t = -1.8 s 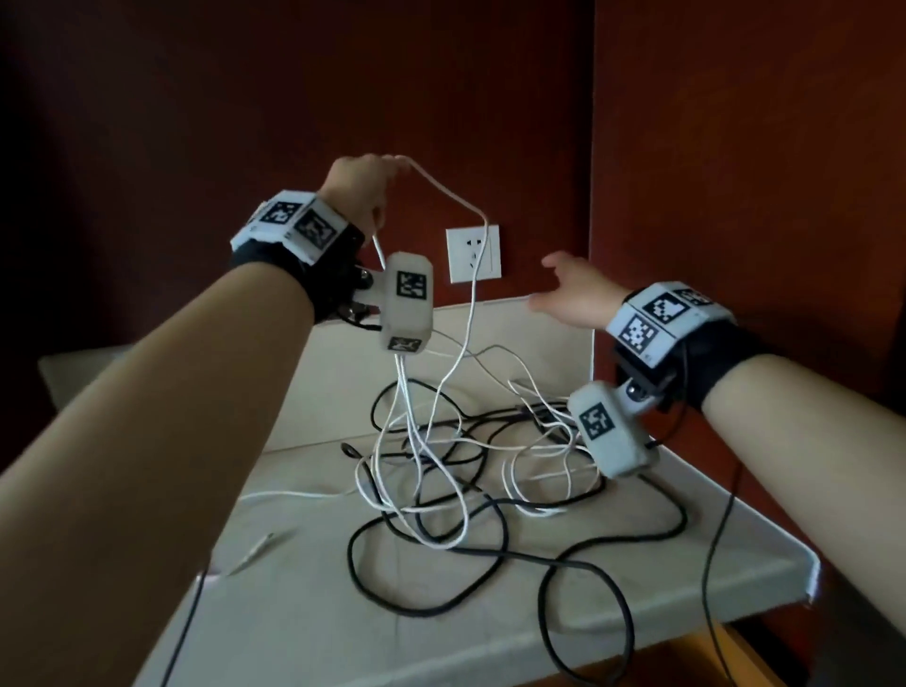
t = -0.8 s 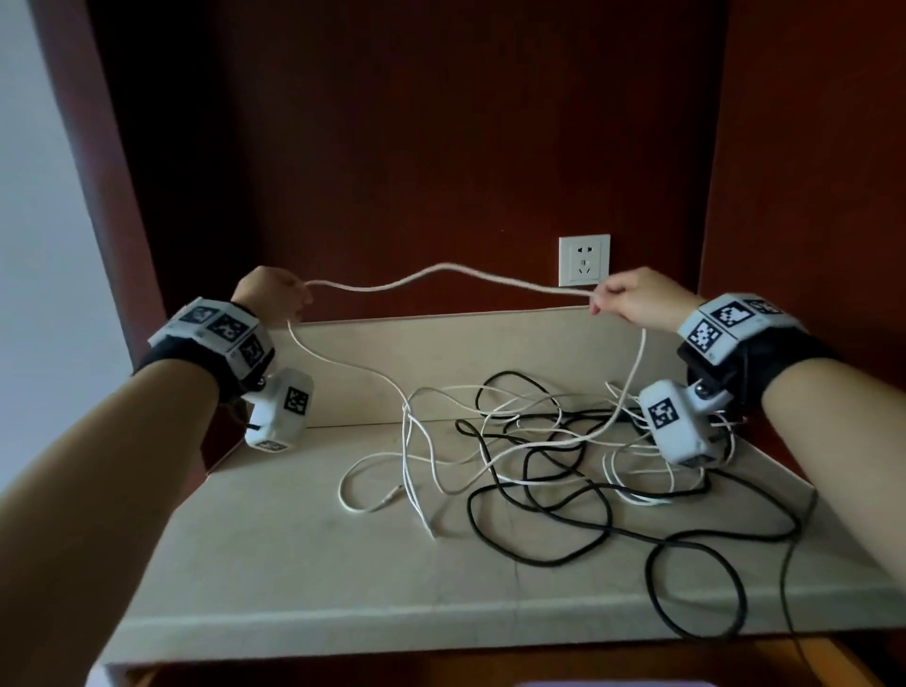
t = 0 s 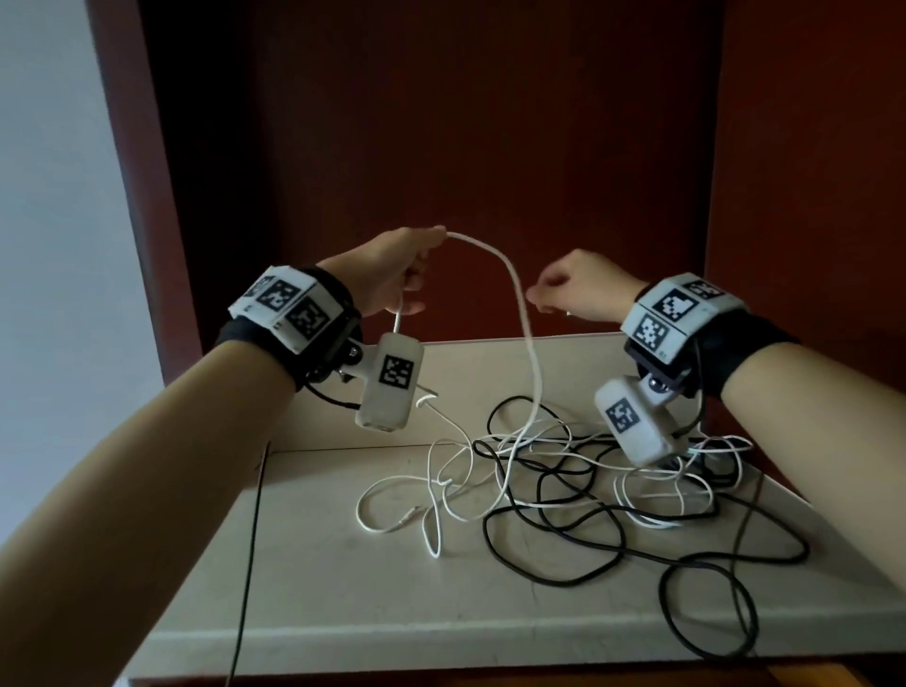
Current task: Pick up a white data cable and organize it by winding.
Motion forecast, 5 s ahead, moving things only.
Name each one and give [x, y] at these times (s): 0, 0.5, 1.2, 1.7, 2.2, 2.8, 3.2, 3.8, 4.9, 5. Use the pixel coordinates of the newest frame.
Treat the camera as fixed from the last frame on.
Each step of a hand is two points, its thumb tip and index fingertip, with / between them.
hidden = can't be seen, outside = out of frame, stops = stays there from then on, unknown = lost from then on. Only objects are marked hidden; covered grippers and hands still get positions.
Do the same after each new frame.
white data cable: [503, 259] [471, 235] [408, 292] [432, 325] [465, 295] [440, 251] [405, 306] [465, 274] [436, 416] [433, 414]
left hand: [443, 235]/[434, 256] [447, 172]/[426, 186] [342, 181]/[280, 164] [342, 287]/[292, 285] [465, 306]/[453, 326] [308, 242]/[316, 264] [221, 303]/[233, 316] [400, 282]/[405, 279] [391, 423]/[399, 434] [395, 414]/[404, 426]
right hand: [525, 293]/[540, 312] [465, 285]/[460, 306] [463, 347]/[479, 345] [472, 301]/[469, 315] [478, 284]/[478, 290] [551, 280]/[554, 290] [551, 330]/[569, 340] [512, 259]/[522, 283] [489, 408]/[497, 345] [477, 395]/[488, 336]

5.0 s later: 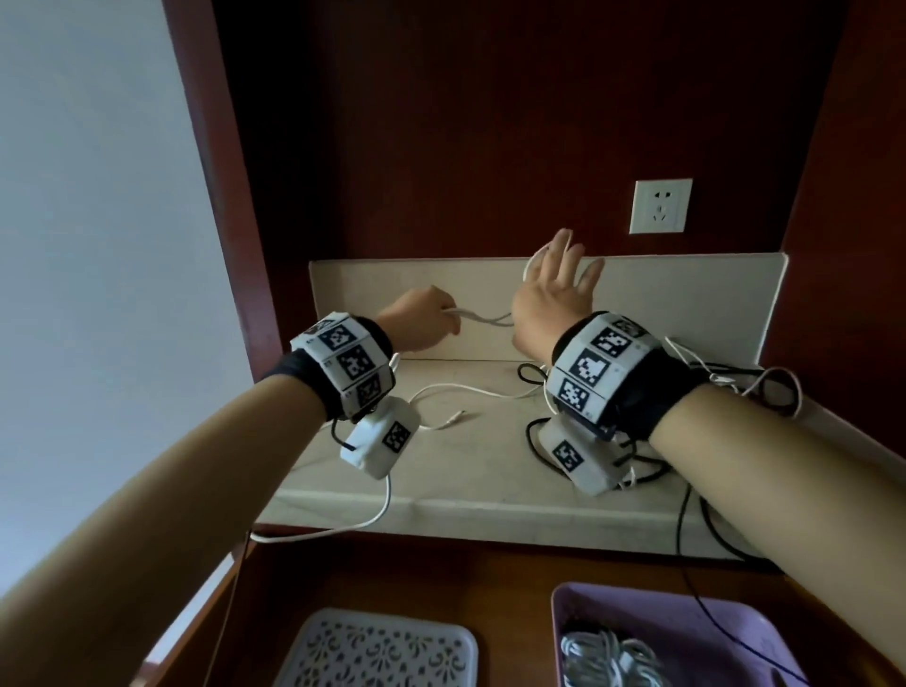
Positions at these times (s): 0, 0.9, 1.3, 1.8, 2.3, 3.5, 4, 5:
white data cable: [488, 319] [491, 290] [487, 318] [455, 298] [481, 319] [624, 376] [603, 406] [590, 388]
left hand: [452, 317]/[459, 329] [433, 329]/[434, 346] [356, 371]/[343, 390] [462, 302]/[432, 319] [518, 357]/[521, 373] [639, 390]/[656, 428] [622, 446]/[644, 451] [548, 387]/[579, 455]
right hand: [535, 302]/[551, 241] [582, 273]/[581, 276] [651, 293]/[645, 297] [452, 322]/[452, 305] [489, 277]/[483, 281] [619, 341]/[612, 341] [620, 353]/[602, 352] [642, 337]/[626, 341]

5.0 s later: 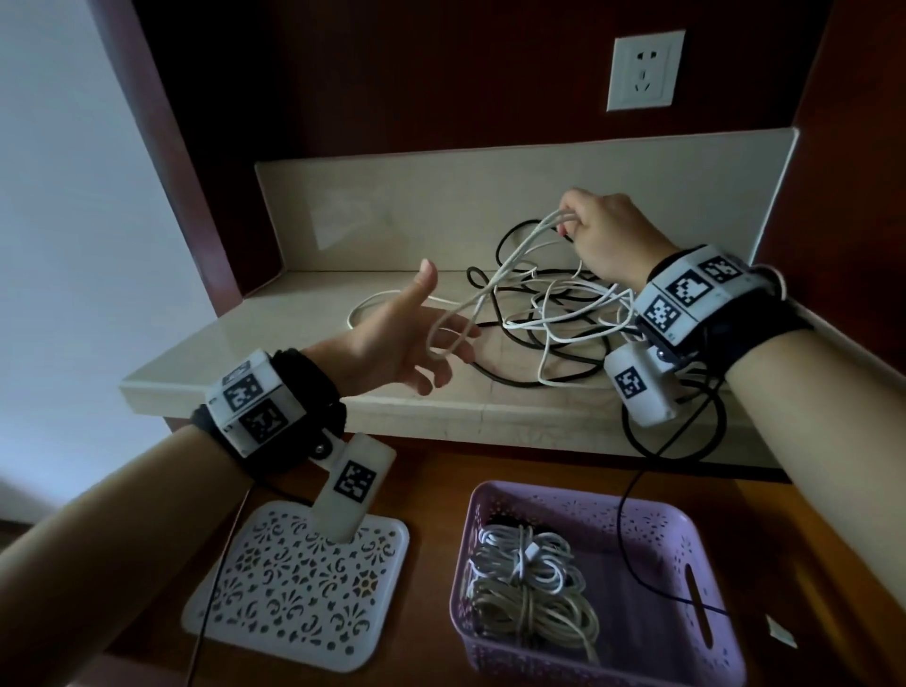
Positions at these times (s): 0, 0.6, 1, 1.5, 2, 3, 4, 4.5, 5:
white data cable: [503, 272] [503, 282] [500, 274] [494, 286] [491, 264] [447, 239] [383, 172] [428, 200] [374, 152]
left hand: [436, 263]/[478, 342] [468, 343]/[448, 360] [448, 330]/[463, 353] [442, 364]/[464, 357] [485, 369]/[479, 371] [345, 135]/[422, 117] [465, 210]/[438, 174] [484, 254]/[437, 272] [417, 179]/[369, 217]
right hand: [574, 215]/[559, 223] [566, 230]/[552, 237] [559, 215]/[552, 222] [555, 223]/[539, 227] [535, 174]/[520, 187] [497, 287]/[492, 299] [499, 238]/[493, 258] [496, 257]/[497, 274] [546, 257]/[543, 270]

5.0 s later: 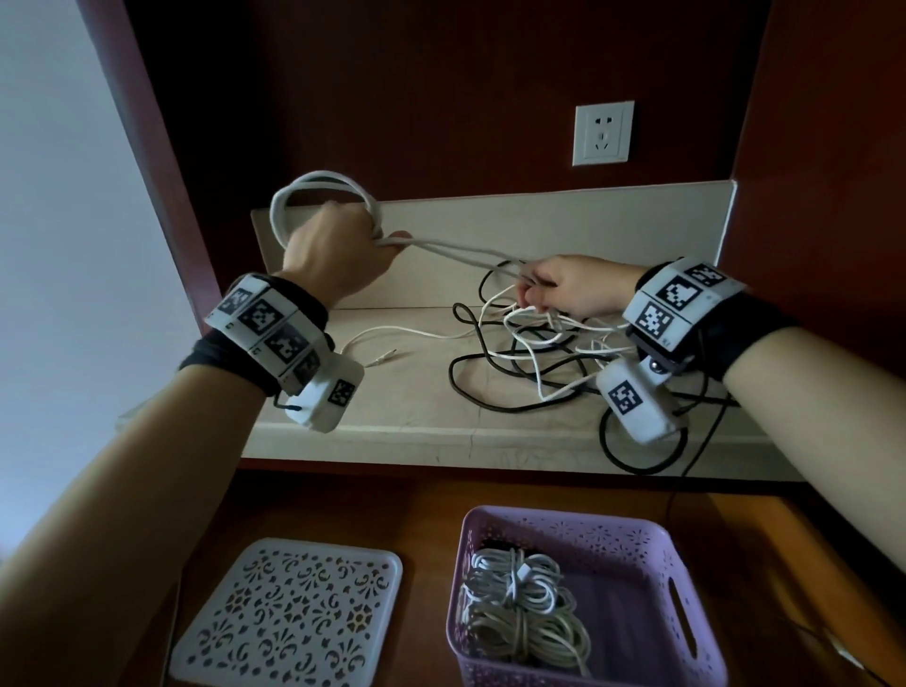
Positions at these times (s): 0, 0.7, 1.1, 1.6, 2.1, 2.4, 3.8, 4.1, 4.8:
white data cable: [371, 205] [325, 183] [391, 208] [382, 181] [268, 203] [281, 210] [384, 286] [330, 259] [330, 276]
left hand: [409, 228]/[365, 260] [317, 258]/[284, 277] [400, 230]/[373, 297] [262, 69]/[288, 23] [197, 131]/[224, 134] [245, 174]/[258, 176] [430, 349]/[404, 363] [387, 304]/[340, 318] [374, 337]/[341, 350]
right hand: [524, 293]/[521, 305] [505, 114]/[500, 144] [544, 148]/[539, 171] [510, 255]/[527, 280] [484, 284]/[494, 297] [481, 272]/[487, 283] [504, 277]/[501, 284] [525, 293]/[516, 298] [526, 196]/[529, 210]

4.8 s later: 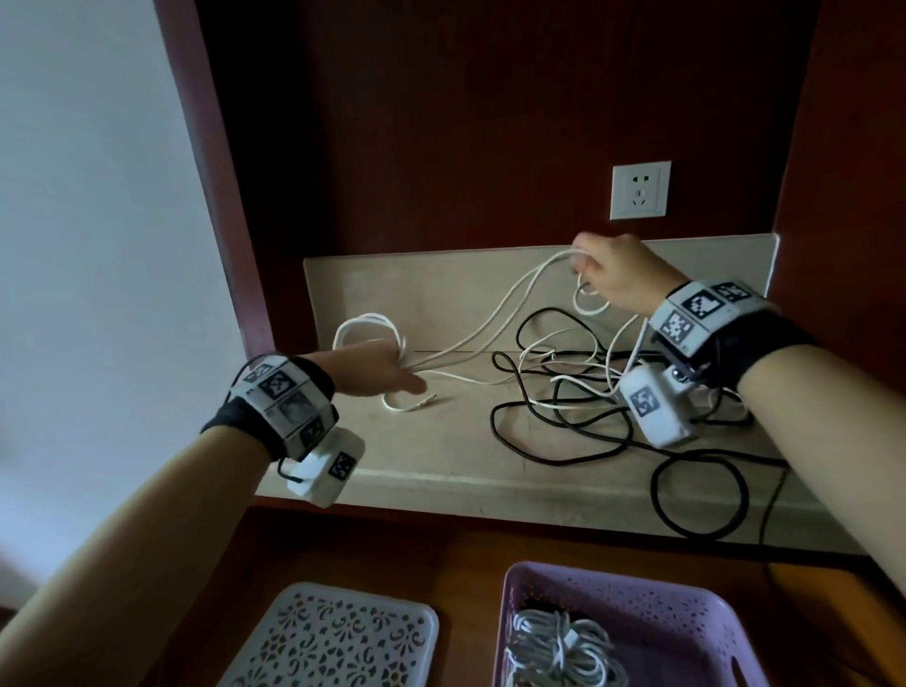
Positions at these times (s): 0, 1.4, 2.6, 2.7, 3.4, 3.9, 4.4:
white data cable: [385, 329] [390, 277] [426, 250] [412, 236] [285, 279] [317, 229] [416, 352]
left hand: [423, 387]/[392, 399] [395, 247]/[383, 239] [478, 287]/[447, 303] [459, 274]/[432, 292] [334, 318]/[298, 332] [342, 252]/[306, 279] [408, 264]/[398, 296]
right hand: [573, 256]/[575, 269] [521, 383]/[518, 380] [540, 297]/[529, 298] [549, 277]/[535, 276] [585, 292]/[588, 314] [582, 136]/[574, 152] [509, 287]/[498, 231]

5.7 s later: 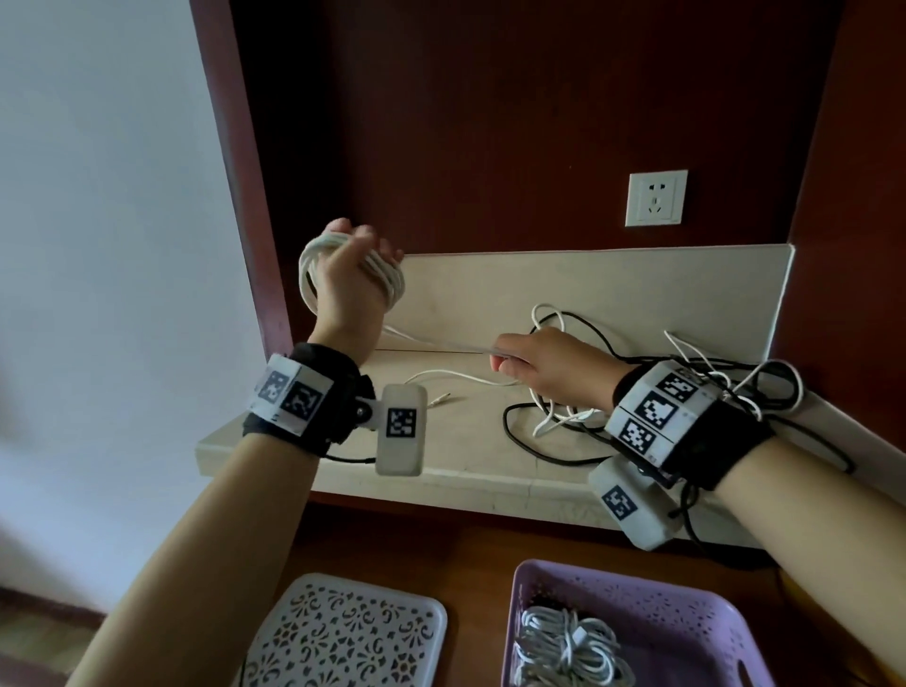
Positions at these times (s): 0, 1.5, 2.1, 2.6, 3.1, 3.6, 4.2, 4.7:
white data cable: [361, 258] [325, 269] [277, 278] [369, 237] [370, 229] [358, 248] [420, 315] [443, 322]
left hand: [373, 243]/[355, 237] [373, 291]/[354, 313] [331, 299]/[315, 318] [414, 274]/[399, 286] [425, 269]/[402, 292] [413, 275]/[393, 297] [485, 345]/[459, 375] [509, 346]/[485, 382]
right hand: [504, 358]/[500, 368] [576, 291]/[572, 320] [617, 311]/[615, 339] [431, 354]/[457, 270] [495, 331]/[502, 340] [507, 369]/[534, 285] [555, 334]/[567, 335] [591, 273]/[571, 267]

